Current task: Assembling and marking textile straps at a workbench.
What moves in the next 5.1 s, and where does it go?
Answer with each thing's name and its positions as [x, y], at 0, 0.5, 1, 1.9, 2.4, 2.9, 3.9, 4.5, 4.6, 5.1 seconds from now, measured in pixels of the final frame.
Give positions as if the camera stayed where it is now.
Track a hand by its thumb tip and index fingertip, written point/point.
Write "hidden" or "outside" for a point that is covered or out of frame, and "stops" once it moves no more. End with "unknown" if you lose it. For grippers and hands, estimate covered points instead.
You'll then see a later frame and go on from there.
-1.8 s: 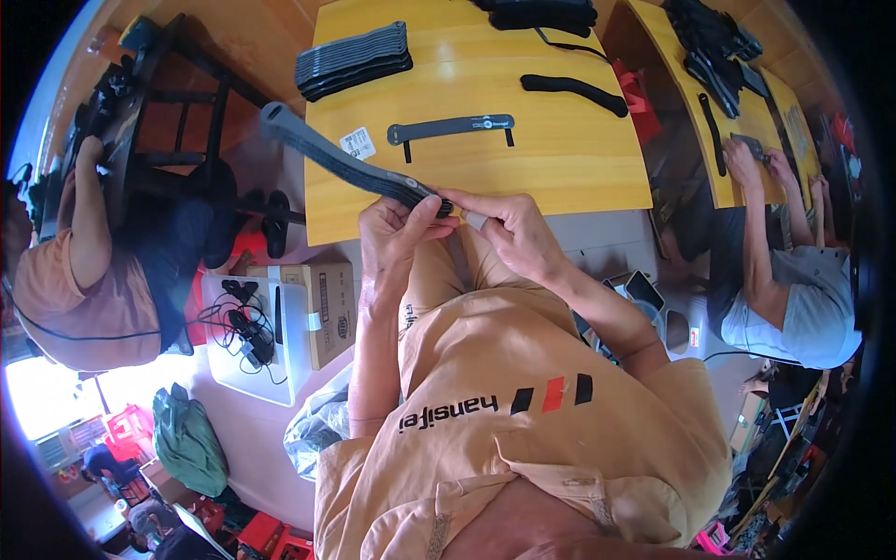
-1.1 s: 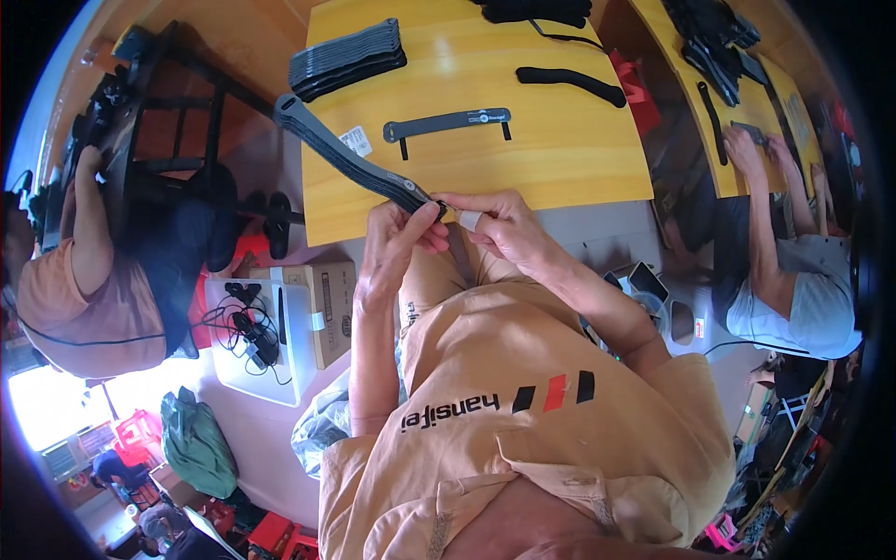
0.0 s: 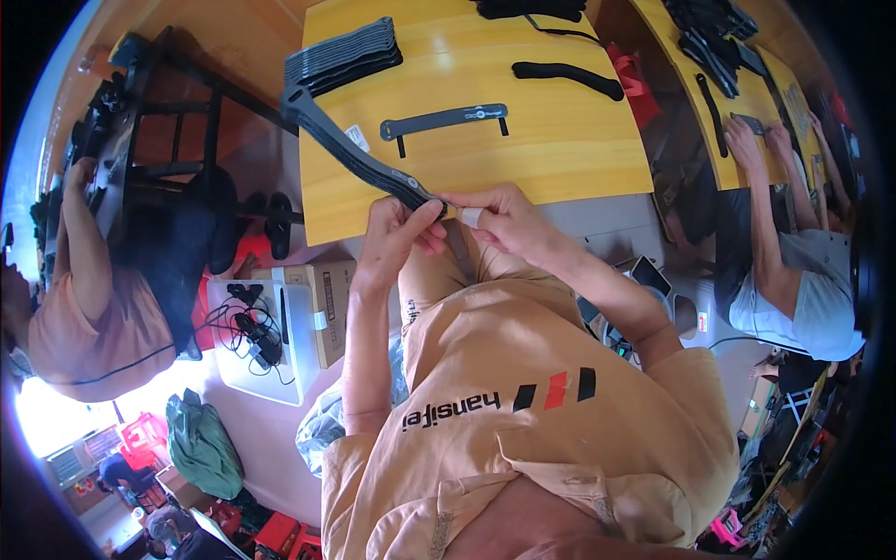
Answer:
small bundle of dark gray straps: [358, 160] [356, 166] [414, 149] [429, 182] [428, 173] [439, 178] [459, 193] [331, 228] [327, 205] [336, 185]
dark gray strap with white logo: hidden hidden hidden hidden hidden hidden [474, 240] [677, 65] [627, 53] [568, 58]
small orange-handled screwdriver: [452, 211] [452, 210] hidden hidden [482, 216] [496, 231] [523, 265] [708, 112] hidden hidden
left hand: [437, 204]/[441, 215] [436, 205]/[441, 215] [460, 233]/[464, 239] [465, 259]/[460, 279] [458, 236]/[468, 251] [468, 233]/[476, 259] [467, 255]/[468, 288] [338, 277]/[356, 303] [336, 234]/[358, 257] [366, 221]/[413, 258]
right hand: [476, 222]/[440, 195] [471, 210]/[433, 185] [474, 213]/[444, 196] [480, 271]/[484, 270] [476, 240]/[485, 245] [485, 247]/[488, 260] [503, 210]/[504, 230] [712, 61]/[705, 79] [667, 66]/[664, 68] [659, 96]/[647, 62]

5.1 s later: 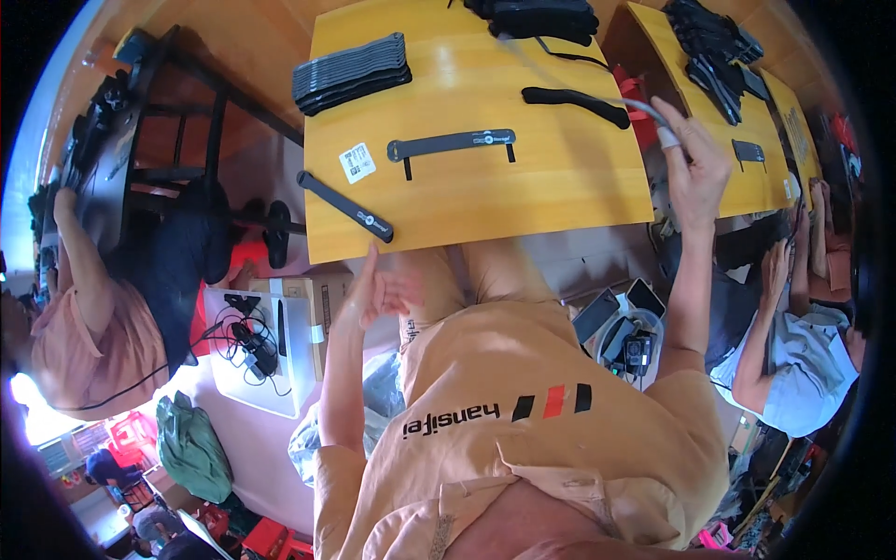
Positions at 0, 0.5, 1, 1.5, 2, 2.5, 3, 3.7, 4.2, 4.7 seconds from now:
dark gray strap with white logo: [581, 92] [519, 229] [482, 215] [451, 167] [456, 156] stops
small orange-handled screwdriver: hidden hidden [572, 206] [555, 166] [548, 155] [544, 149] stops
left hand: [369, 242]/[414, 281] [497, 215]/[507, 220] [473, 220]/[468, 218] [399, 176]/[400, 177] [398, 163]/[397, 162] stops
right hand: [668, 135]/[659, 102] [550, 221]/[524, 203] [536, 203]/[531, 197] [522, 160]/[525, 155] [521, 151]/[521, 148] stops

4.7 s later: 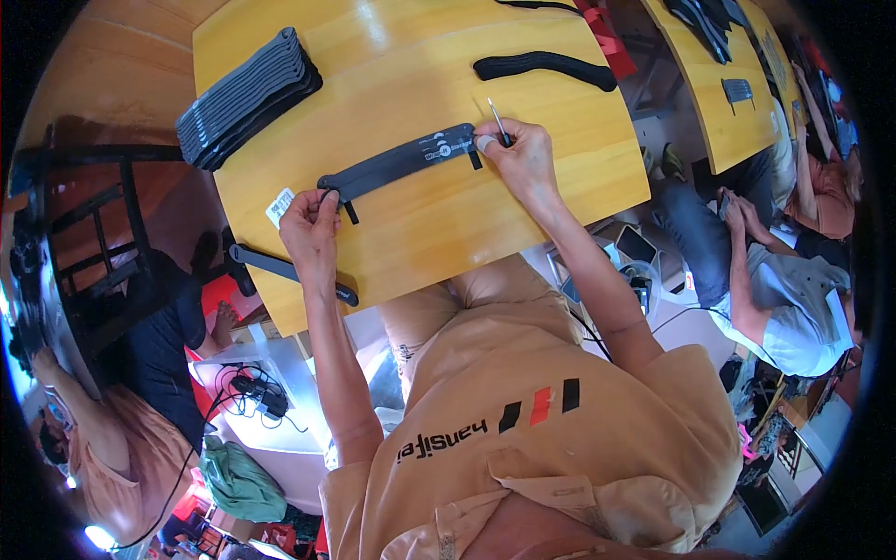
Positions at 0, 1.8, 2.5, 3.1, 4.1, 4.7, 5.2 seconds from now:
small bundle of dark gray straps: [287, 270] [287, 270] [287, 270] [287, 270] [287, 270] [282, 253] [268, 315]
dark gray strap with white logo: [403, 167] [401, 167] [403, 169] [402, 175] [394, 202] stops
small orange-handled screwdriver: [504, 134] [500, 135] [496, 140] [489, 128] [501, 117] [501, 104] [517, 120]
left hand: [333, 192]/[332, 195] [330, 189]/[325, 197] [331, 189]/[326, 197] [325, 188]/[317, 192] [474, 189]/[418, 144] [309, 250]/[283, 268] [291, 304]/[294, 308]
right hand: [485, 140]/[481, 134] [482, 138]/[479, 131] [483, 137]/[482, 134] [481, 131]/[480, 128] [483, 109]/[473, 119] [482, 98]/[476, 110] [489, 115]/[480, 124]

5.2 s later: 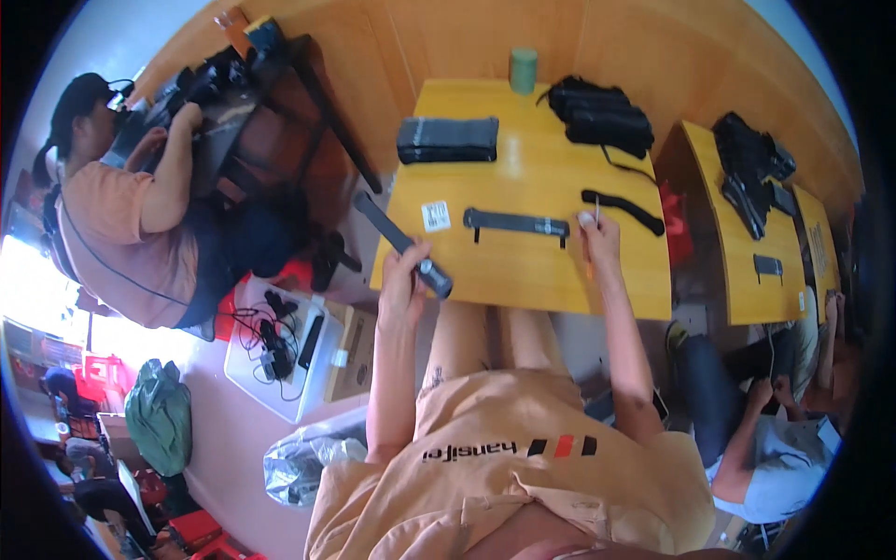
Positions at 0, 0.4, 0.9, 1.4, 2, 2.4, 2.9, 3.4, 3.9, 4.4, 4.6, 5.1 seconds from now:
small bundle of dark gray straps: [402, 244] [434, 219] [418, 219] [415, 221] [406, 233] [403, 255] [408, 280] [398, 249] [400, 232] [396, 241] [405, 233] [391, 239]
small orange-handled screwdriver: [594, 227] [536, 278] [541, 274] [526, 289] [521, 286] [518, 281] [509, 275] [503, 280] [497, 285] [492, 283] [495, 286] [496, 289]
left hand: [425, 244]/[421, 251] [469, 226]/[462, 231] [450, 238]/[461, 230] [466, 250]/[464, 235] [483, 260]/[471, 238] [482, 266]/[467, 247] [485, 268]/[469, 248] [481, 270]/[480, 262] [484, 268]/[482, 269] [481, 273]/[480, 276] [479, 277]/[478, 281] [479, 266]/[477, 271]
right hand: [579, 218]/[572, 222] [499, 282]/[493, 259] [536, 245]/[506, 241] [527, 291]/[513, 243] [524, 292]/[509, 245] [522, 286]/[502, 249] [513, 283]/[495, 248] [527, 291]/[499, 256] [515, 294]/[491, 259] [502, 284]/[482, 255] [501, 287]/[481, 265] [511, 289]/[483, 262]

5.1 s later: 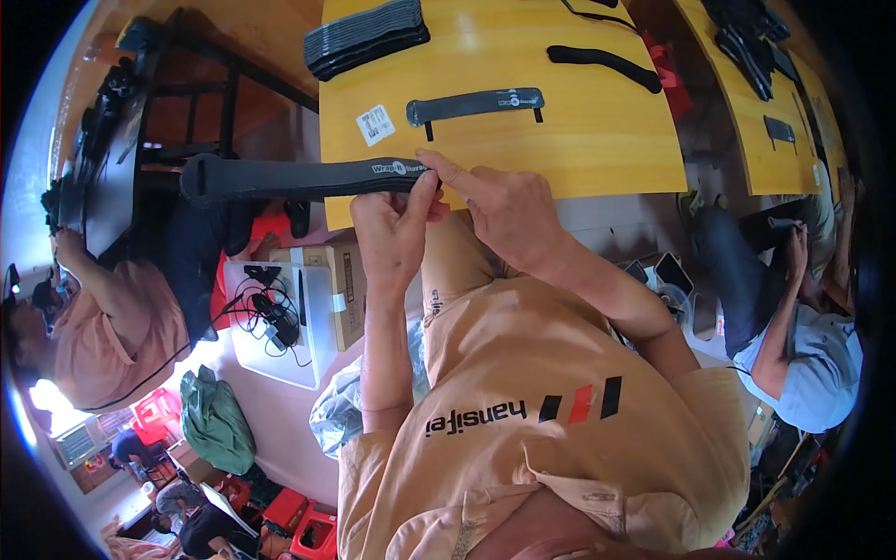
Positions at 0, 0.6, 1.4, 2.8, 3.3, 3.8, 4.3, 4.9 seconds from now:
small bundle of dark gray straps: [314, 179] [341, 153] [425, 167] [489, 227] [347, 215] [356, 154] stops
dark gray strap with white logo: hidden hidden hidden [527, 226] [724, 87] [615, 64] [554, 200] [507, 189]
small orange-handled screwdriver: [464, 198] [467, 203] hidden [598, 253] [762, 127] [734, 149] [674, 166] [612, 184]
left hand: [433, 175]/[434, 180] [443, 204]/[444, 206] [468, 235]/[469, 246] [447, 320]/[452, 334] [348, 268]/[362, 294] [376, 222]/[415, 245] [519, 195]/[533, 174] [477, 202]/[472, 196]
right hand: [486, 191]/[439, 165] [483, 206]/[449, 196] [491, 251]/[491, 241] [576, 182]/[566, 205] [769, 103]/[763, 104] [712, 128]/[721, 119] [587, 205]/[583, 193] [576, 185]/[572, 178]

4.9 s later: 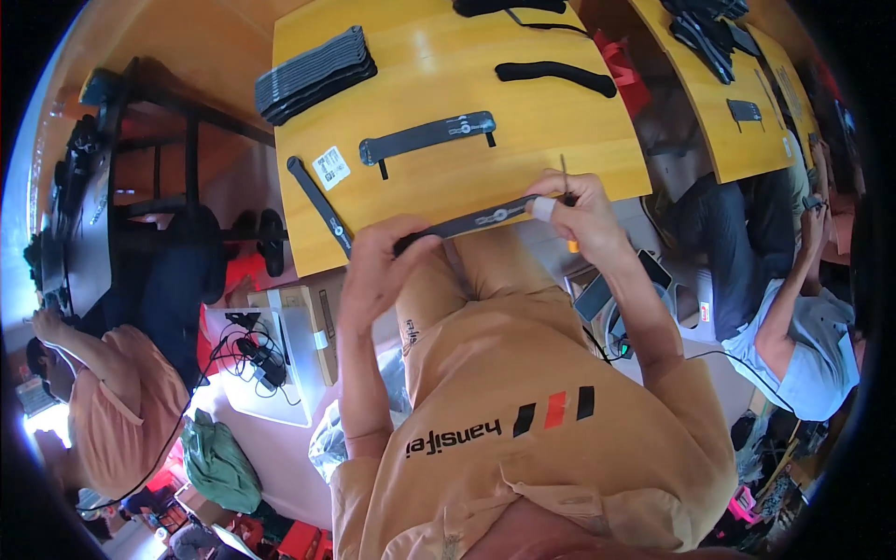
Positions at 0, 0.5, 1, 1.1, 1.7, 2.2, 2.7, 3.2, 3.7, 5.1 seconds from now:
dark gray strap with white logo: [462, 224] [429, 172] [432, 153] stops
small orange-handled screwdriver: [568, 204] [545, 161] [532, 137] [531, 136] [528, 131] [529, 131] [525, 133] stops
left hand: [433, 241]/[429, 234] [374, 191]/[377, 187] [376, 164]/[374, 166] [375, 162]/[373, 164] [373, 163]/[371, 166] stops
right hand: [531, 210]/[527, 204] [513, 156]/[511, 150] [501, 137]/[502, 134] stops

